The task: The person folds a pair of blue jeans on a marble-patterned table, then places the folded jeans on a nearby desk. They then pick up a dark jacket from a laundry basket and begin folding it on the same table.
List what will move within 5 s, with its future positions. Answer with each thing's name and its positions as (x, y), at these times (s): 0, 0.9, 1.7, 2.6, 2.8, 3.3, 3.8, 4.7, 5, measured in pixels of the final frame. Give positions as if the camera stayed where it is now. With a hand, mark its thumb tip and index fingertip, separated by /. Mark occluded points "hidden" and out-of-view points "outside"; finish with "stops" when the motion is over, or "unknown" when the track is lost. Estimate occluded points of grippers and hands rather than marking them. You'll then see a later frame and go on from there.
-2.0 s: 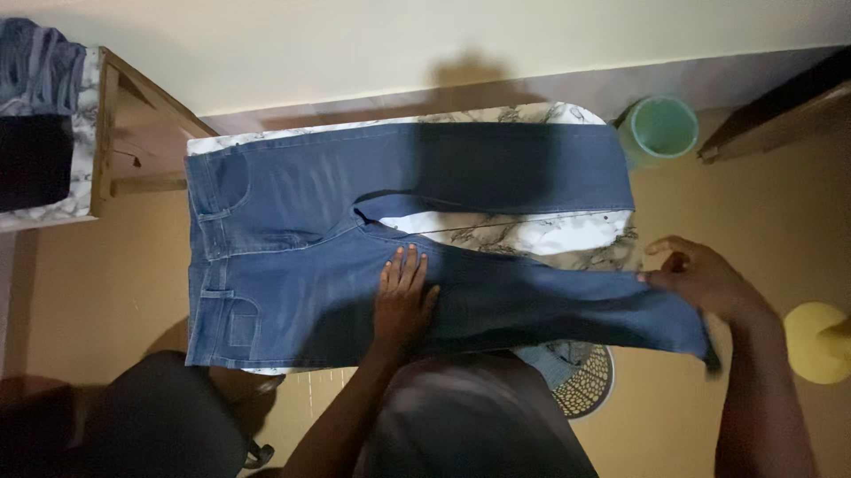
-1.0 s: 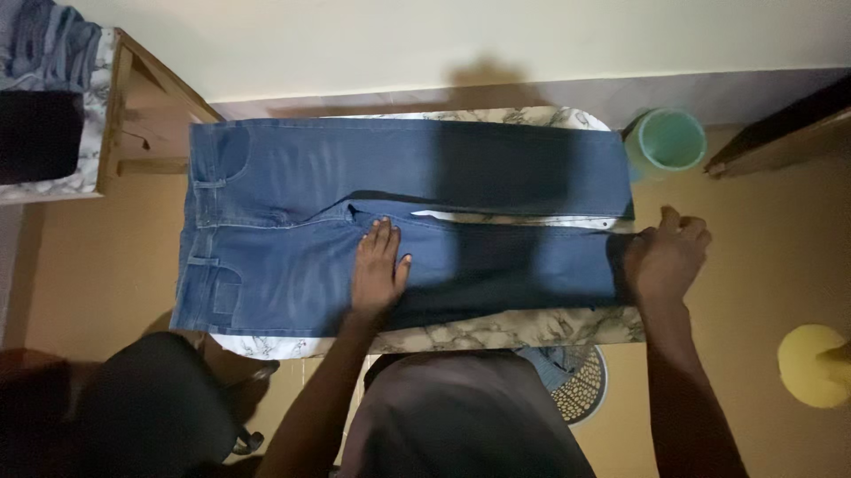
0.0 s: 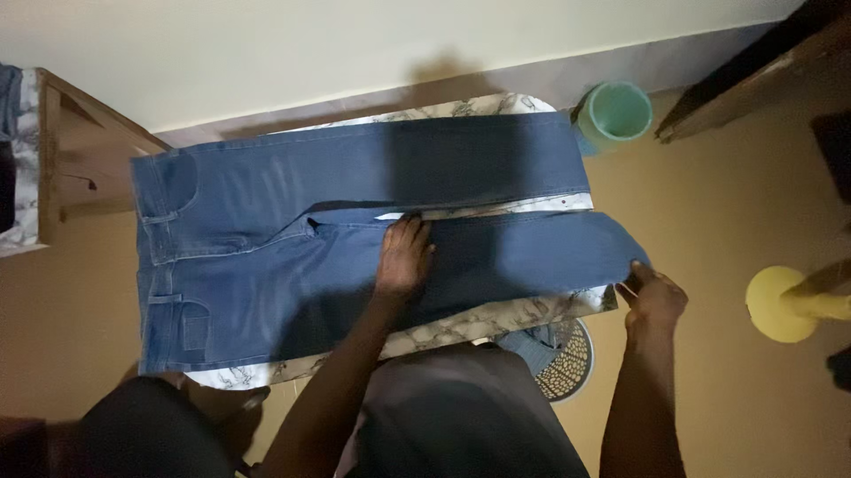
blue jeans: (372, 236) (374, 240) (359, 228) (359, 228) (359, 228) (359, 228) (359, 228) (348, 223) (336, 229)
left hand: (431, 248)/(424, 222) (434, 240)/(430, 218) (420, 299)/(388, 261) (315, 293)/(306, 268) (274, 287)/(259, 263) (285, 290)/(243, 257) (288, 282)/(247, 251) (160, 339)/(168, 344) (134, 339)/(135, 341)
right hand: (639, 265)/(637, 265) (645, 267)/(643, 265) (682, 289)/(696, 286) (351, 293)/(345, 264) (314, 295)/(310, 260) (361, 278)/(359, 234) (513, 242)/(531, 214) (496, 329)/(494, 313) (495, 309)/(496, 299)

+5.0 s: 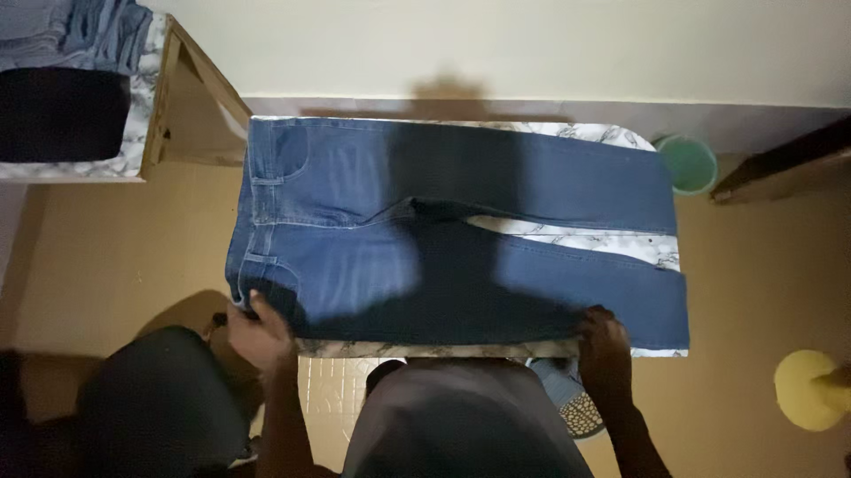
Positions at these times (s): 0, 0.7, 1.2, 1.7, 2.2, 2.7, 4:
blue jeans: (445, 230) (408, 265) (466, 247) (469, 240) (470, 242) (470, 241) (480, 225)
left hand: (255, 291)/(250, 293) (152, 342)/(119, 327) (227, 239)/(237, 237) (272, 232)/(258, 227) (264, 228)/(257, 232) (254, 222)/(249, 230) (387, 231)/(360, 199)
right hand: (582, 336)/(586, 327) (652, 350)/(648, 336) (675, 186)/(678, 191) (586, 159)/(588, 156) (554, 170)/(560, 155) (484, 298)/(485, 305) (450, 295)/(462, 302)

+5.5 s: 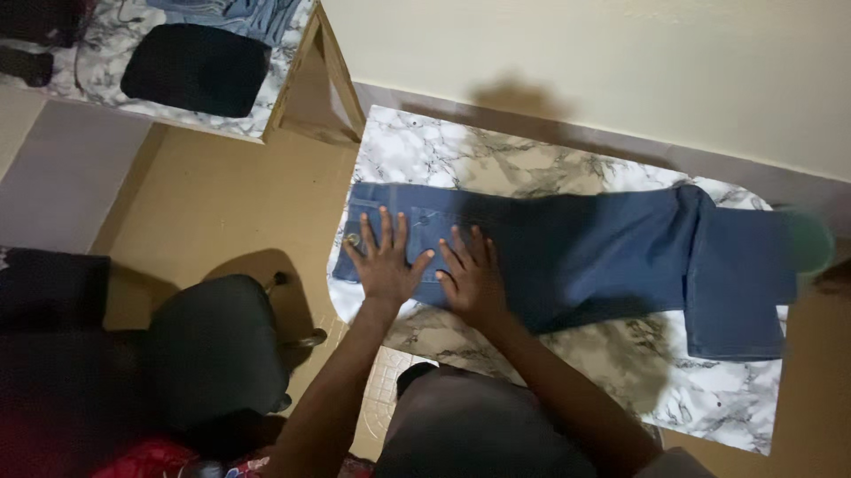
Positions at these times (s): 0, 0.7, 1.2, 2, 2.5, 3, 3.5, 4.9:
blue jeans: (558, 259) (528, 278) (547, 272) (512, 249) (500, 245) (508, 255) (514, 259) (521, 269)
left hand: (430, 253)/(398, 215) (429, 241)/(420, 208) (438, 240)/(413, 204) (389, 212)/(365, 181) (428, 241)/(405, 215) (440, 257)/(411, 224) (451, 262)/(423, 229) (457, 259)/(435, 224)
right hand: (436, 274)/(441, 242) (428, 277)/(431, 241) (509, 291)/(518, 271) (667, 345)/(664, 339) (529, 317)/(534, 297) (526, 331)/(533, 303) (550, 331)/(558, 311) (632, 306)/(631, 319)

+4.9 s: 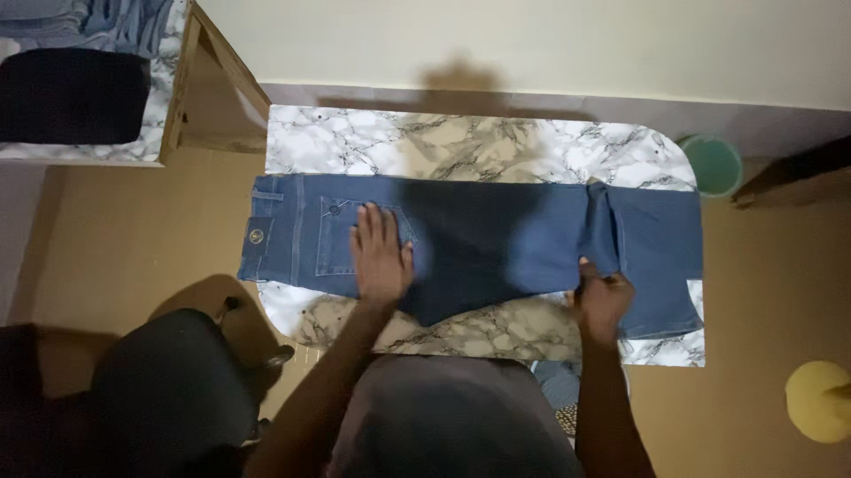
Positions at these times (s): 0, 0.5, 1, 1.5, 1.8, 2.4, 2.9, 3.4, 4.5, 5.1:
blue jeans: (479, 242) (470, 244) (463, 238) (463, 238) (463, 238) (463, 238) (463, 238) (463, 238) (458, 264) (467, 271)
left hand: (415, 240)/(386, 208) (450, 305)/(432, 248) (416, 241)/(417, 199) (442, 246)/(421, 195) (438, 223)/(435, 191) (452, 240)/(435, 195) (450, 241)/(444, 214) (461, 288)/(446, 242) (478, 283)/(468, 252) (465, 310)/(460, 266)
right hand: (589, 260)/(590, 272) (589, 256)/(594, 277) (421, 264)/(418, 233) (526, 221)/(548, 195) (449, 235)/(455, 205) (536, 212)/(558, 186) (464, 271)/(479, 235) (535, 256)/(558, 232) (654, 331)/(693, 321) (742, 283)/(750, 294)

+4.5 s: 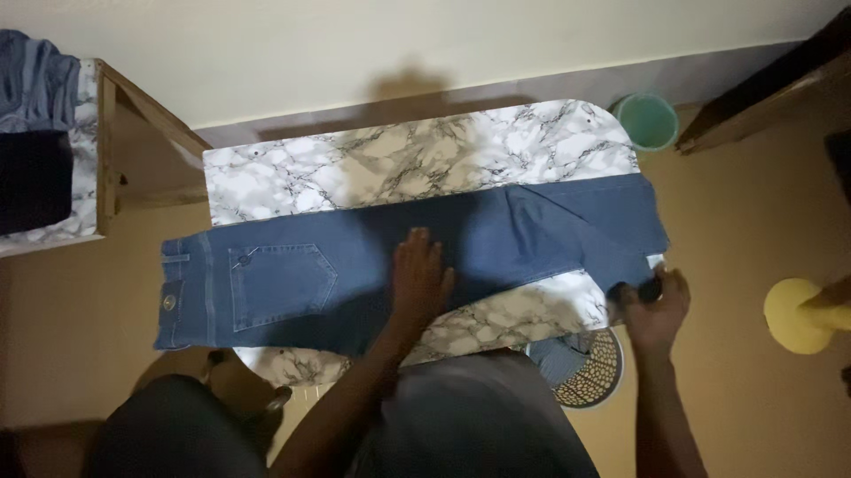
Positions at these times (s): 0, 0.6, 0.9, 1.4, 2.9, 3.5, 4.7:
blue jeans: (425, 259) (433, 266) (425, 272) (422, 275) (405, 278) (393, 283) (384, 270)
left hand: (450, 272)/(436, 244) (442, 302)/(430, 260) (422, 314)/(410, 271) (446, 295)/(428, 250) (485, 290)/(473, 241) (448, 278)/(438, 241) (258, 279)/(215, 260)
right hand: (626, 288)/(661, 272) (696, 230)/(706, 239) (650, 211)/(655, 211) (632, 253)/(636, 226) (510, 249)/(518, 217) (598, 247)/(620, 240) (585, 249)/(594, 248)

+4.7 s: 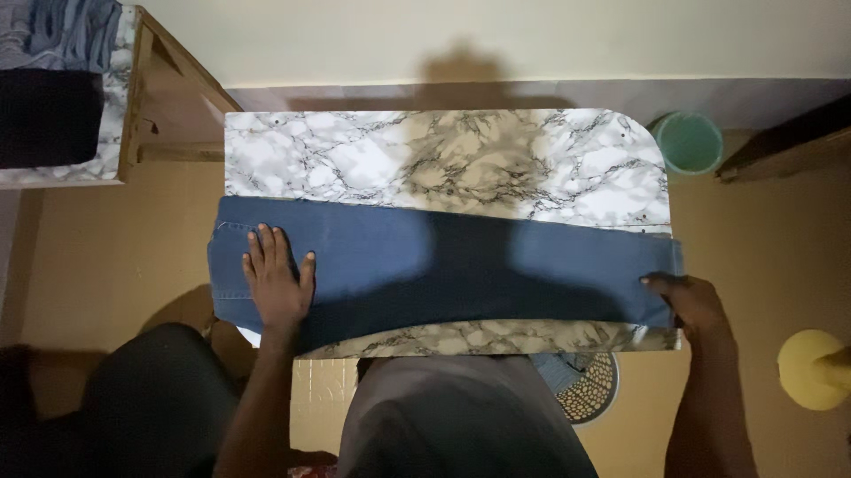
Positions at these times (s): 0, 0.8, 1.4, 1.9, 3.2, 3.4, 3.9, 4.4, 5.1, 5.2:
blue jeans: (432, 268) (417, 263) (452, 270) (424, 274) (409, 268) (405, 270) (399, 262) (400, 261) (415, 263) (440, 267)
left hand: (310, 256)/(273, 229) (306, 256)/(256, 232) (409, 264)/(360, 238) (476, 256)/(482, 266) (429, 237)/(418, 228) (427, 236)/(417, 225) (371, 226)/(357, 230) (369, 227)/(357, 231) (387, 227)/(368, 229) (413, 233)/(394, 232)
right hand: (647, 283)/(656, 283) (655, 267)/(656, 272) (739, 258)/(747, 267) (548, 275)/(556, 269) (521, 266)/(537, 237) (499, 270)/(519, 241) (415, 273)/(422, 237) (530, 256)/(551, 225) (578, 262)/(594, 253) (604, 262)/(621, 251)

